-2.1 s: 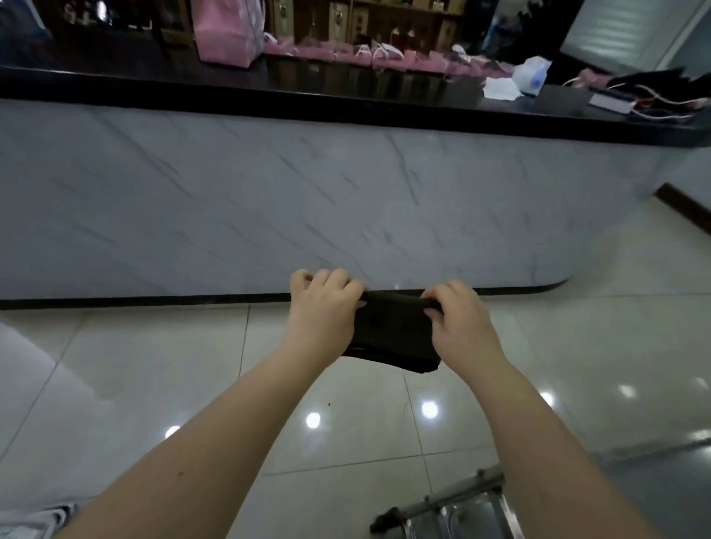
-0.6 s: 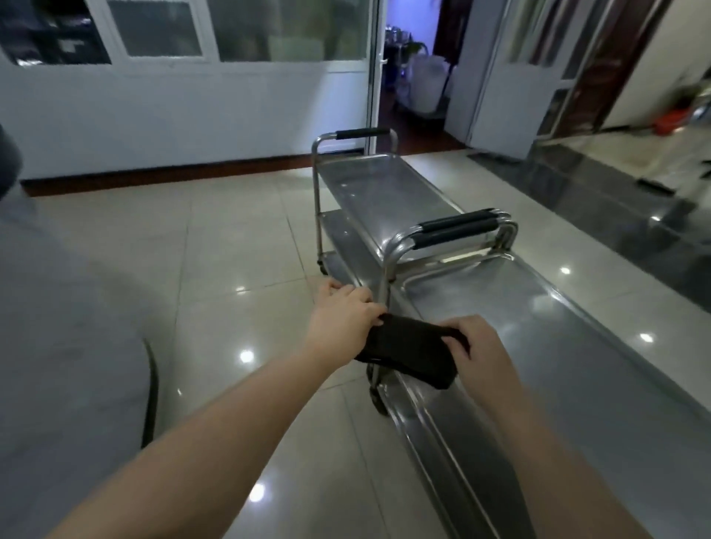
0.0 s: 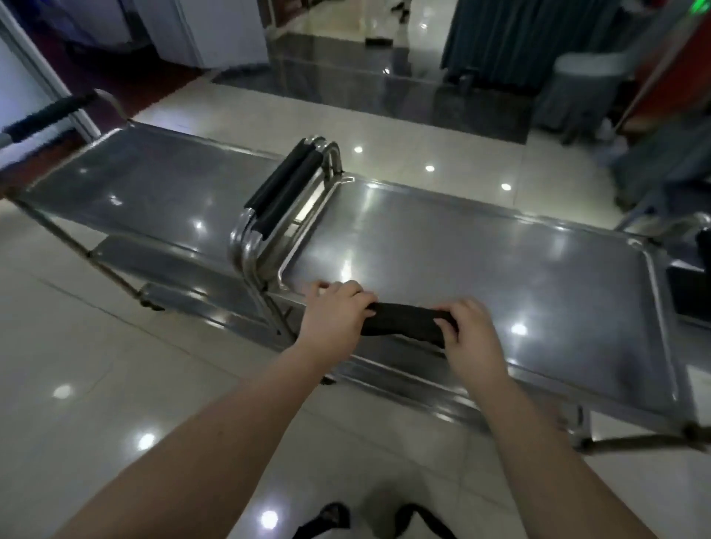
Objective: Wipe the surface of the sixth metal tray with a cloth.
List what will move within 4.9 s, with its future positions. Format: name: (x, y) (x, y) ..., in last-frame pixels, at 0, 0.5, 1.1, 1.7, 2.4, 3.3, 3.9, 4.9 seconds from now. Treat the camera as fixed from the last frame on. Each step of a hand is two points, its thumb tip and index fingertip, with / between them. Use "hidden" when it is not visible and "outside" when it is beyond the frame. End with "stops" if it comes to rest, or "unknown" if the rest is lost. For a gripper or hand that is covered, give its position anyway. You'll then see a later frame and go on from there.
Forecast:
folded dark cloth with yellow lining: (404, 321) (425, 413) (458, 384) (505, 375) (466, 388) (478, 385) (556, 418) (541, 389)
left hand: (369, 306)/(373, 301) (398, 391)/(402, 387) (438, 355)/(442, 354) (446, 340)/(450, 326) (443, 337)/(450, 323) (454, 344)/(466, 332) (483, 365)/(488, 347) (483, 361)/(492, 348)
right hand: (442, 316)/(433, 313) (456, 426)/(447, 415) (478, 365)/(475, 361) (486, 356)/(502, 342) (443, 378)/(449, 357) (455, 374)/(461, 354) (533, 400)/(546, 382) (520, 372)/(530, 355)

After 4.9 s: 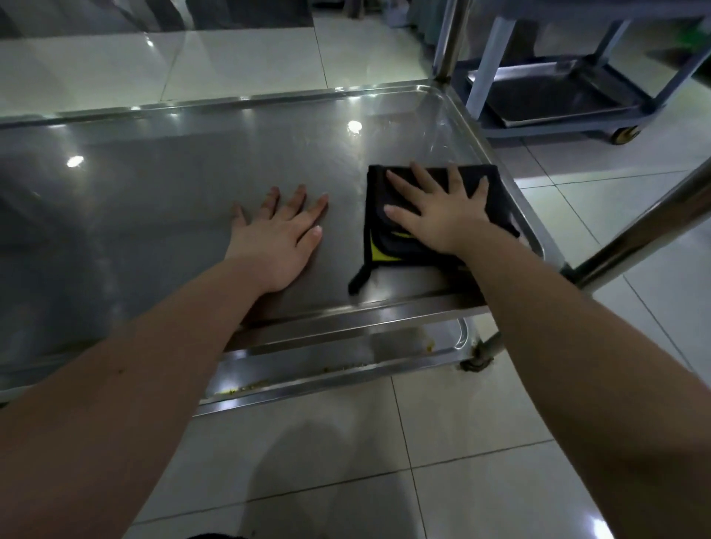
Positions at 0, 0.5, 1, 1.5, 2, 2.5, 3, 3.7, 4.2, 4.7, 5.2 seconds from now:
folded dark cloth with yellow lining: (439, 216) (451, 262) (400, 279) (315, 290) (239, 243) (235, 293) (42, 278) outside outside outside outside
left hand: (316, 224)/(323, 190) (313, 224)/(320, 190) (304, 230)/(313, 196) (143, 245)/(147, 209) (131, 238)/(139, 206) (261, 268)/(260, 220) (104, 253)/(90, 212) (13, 293)/(5, 242) outside outside outside
right hand: (390, 205)/(392, 168) (408, 262)/(399, 216) (341, 278)/(346, 225) (252, 295)/(259, 238) (175, 242)/(193, 197) (300, 231)/(313, 199) (278, 257)/(300, 216) (134, 263)/(151, 218) (67, 276)/(88, 229) (58, 281)/(86, 227) (59, 278)/(87, 225)

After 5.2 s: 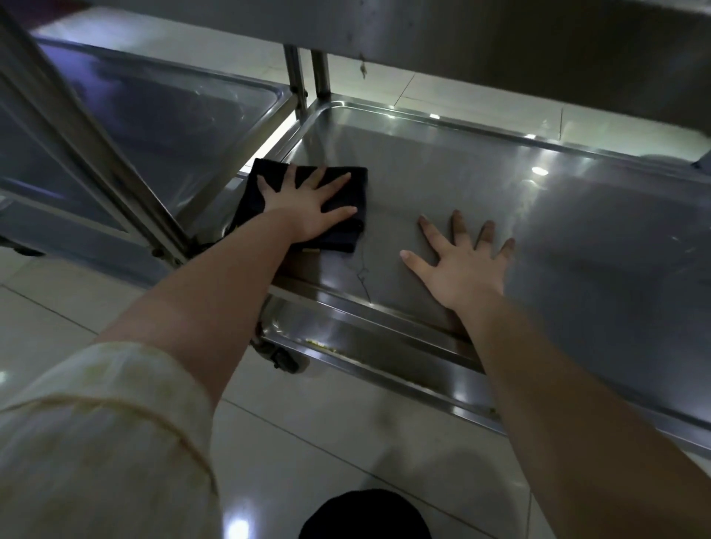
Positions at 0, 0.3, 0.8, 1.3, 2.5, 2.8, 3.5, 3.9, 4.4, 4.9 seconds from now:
folded dark cloth with yellow lining: (300, 207) (287, 266) (318, 291) (266, 266) (524, 327) outside outside (615, 461) (601, 453) (606, 388)
left hand: (353, 210)/(347, 176) (330, 273)/(330, 229) (370, 305)/(366, 258) (313, 269)/(311, 227) (515, 266)/(507, 252) outside (617, 532)/(600, 504) (594, 424)/(601, 408) (530, 390)/(537, 366) (527, 388)/(535, 364)
right hand: (404, 251)/(424, 215) (403, 254)/(422, 217) (396, 272)/(400, 228) (423, 280)/(428, 237) (586, 281)/(590, 270) outside outside (661, 462)/(670, 441) (582, 447)/(595, 420) (580, 375)/(598, 355)

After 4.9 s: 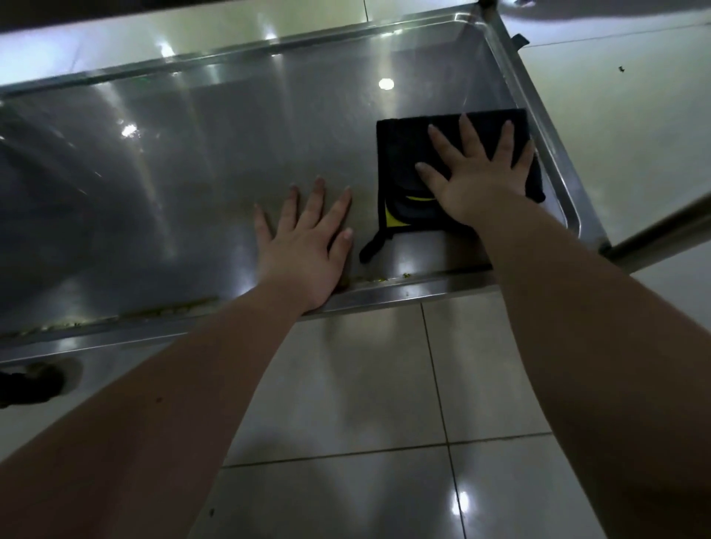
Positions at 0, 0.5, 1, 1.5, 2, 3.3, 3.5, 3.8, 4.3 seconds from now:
folded dark cloth with yellow lining: (458, 170) (451, 245) (472, 174) (422, 264) (497, 241) (340, 183) (341, 236) (336, 256) (264, 244)
left hand: (344, 227)/(345, 186) (345, 234)/(346, 191) (342, 231)/(343, 189) (341, 231)/(347, 189) (257, 234)/(253, 193) (243, 233)/(243, 192) (242, 233)/(242, 192) (259, 231)/(255, 179) (315, 235)/(306, 190)
right hand: (416, 169)/(433, 129) (411, 243)/(418, 195) (434, 179)/(443, 137) (378, 272)/(387, 220) (452, 244)/(466, 195) (296, 191)/(313, 149) (298, 245)/(312, 193) (352, 211)/(367, 166) (366, 240)/(382, 195)

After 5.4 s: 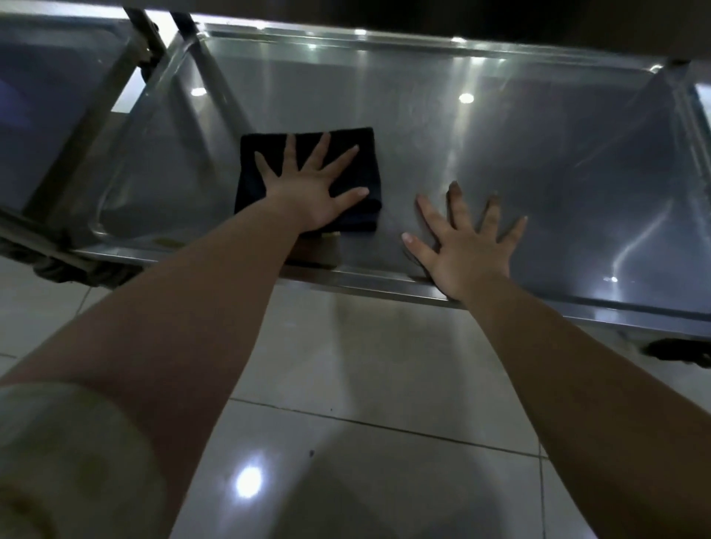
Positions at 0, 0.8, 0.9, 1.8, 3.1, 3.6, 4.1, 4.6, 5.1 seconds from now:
folded dark cloth with yellow lining: (309, 182) (238, 228) (233, 228) (255, 228) (151, 234) (153, 224) (160, 208) (152, 234) (185, 155)
left hand: (364, 189)/(355, 146) (291, 244)/(286, 187) (290, 243)/(284, 186) (313, 247)/(307, 191) (210, 243)/(198, 191) (212, 227)/(198, 177) (214, 214)/(211, 165) (205, 239)/(204, 189) (237, 163)/(229, 121)
right hand: (405, 234)/(422, 192) (336, 211)/(351, 174) (325, 216)/(343, 181) (325, 222)/(336, 181) (314, 228)/(331, 189) (249, 207)/(254, 173) (258, 201)/(258, 169) (291, 231)/(303, 189) (292, 224)/(302, 180)

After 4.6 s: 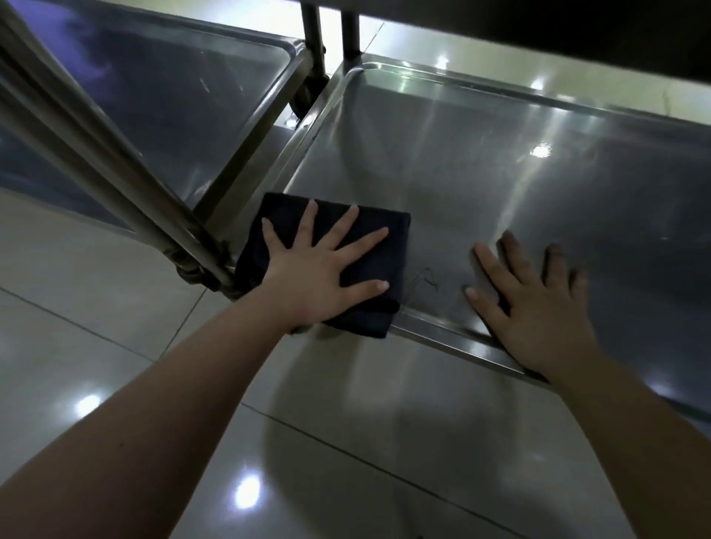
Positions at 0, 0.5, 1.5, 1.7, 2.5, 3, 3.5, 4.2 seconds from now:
folded dark cloth with yellow lining: (324, 263) (355, 182) (543, 301) (588, 316) (639, 281) (544, 299) outside outside
left hand: (384, 281)/(382, 225) (411, 201)/(405, 156) (627, 349)/(615, 273) (667, 368)/(658, 291) outside/(710, 260) (602, 341)/(584, 265) (683, 325)/(669, 275) (639, 325)/(637, 278)
right hand: (474, 290)/(482, 243) (473, 282)/(484, 234) outside outside outside outside outside outside

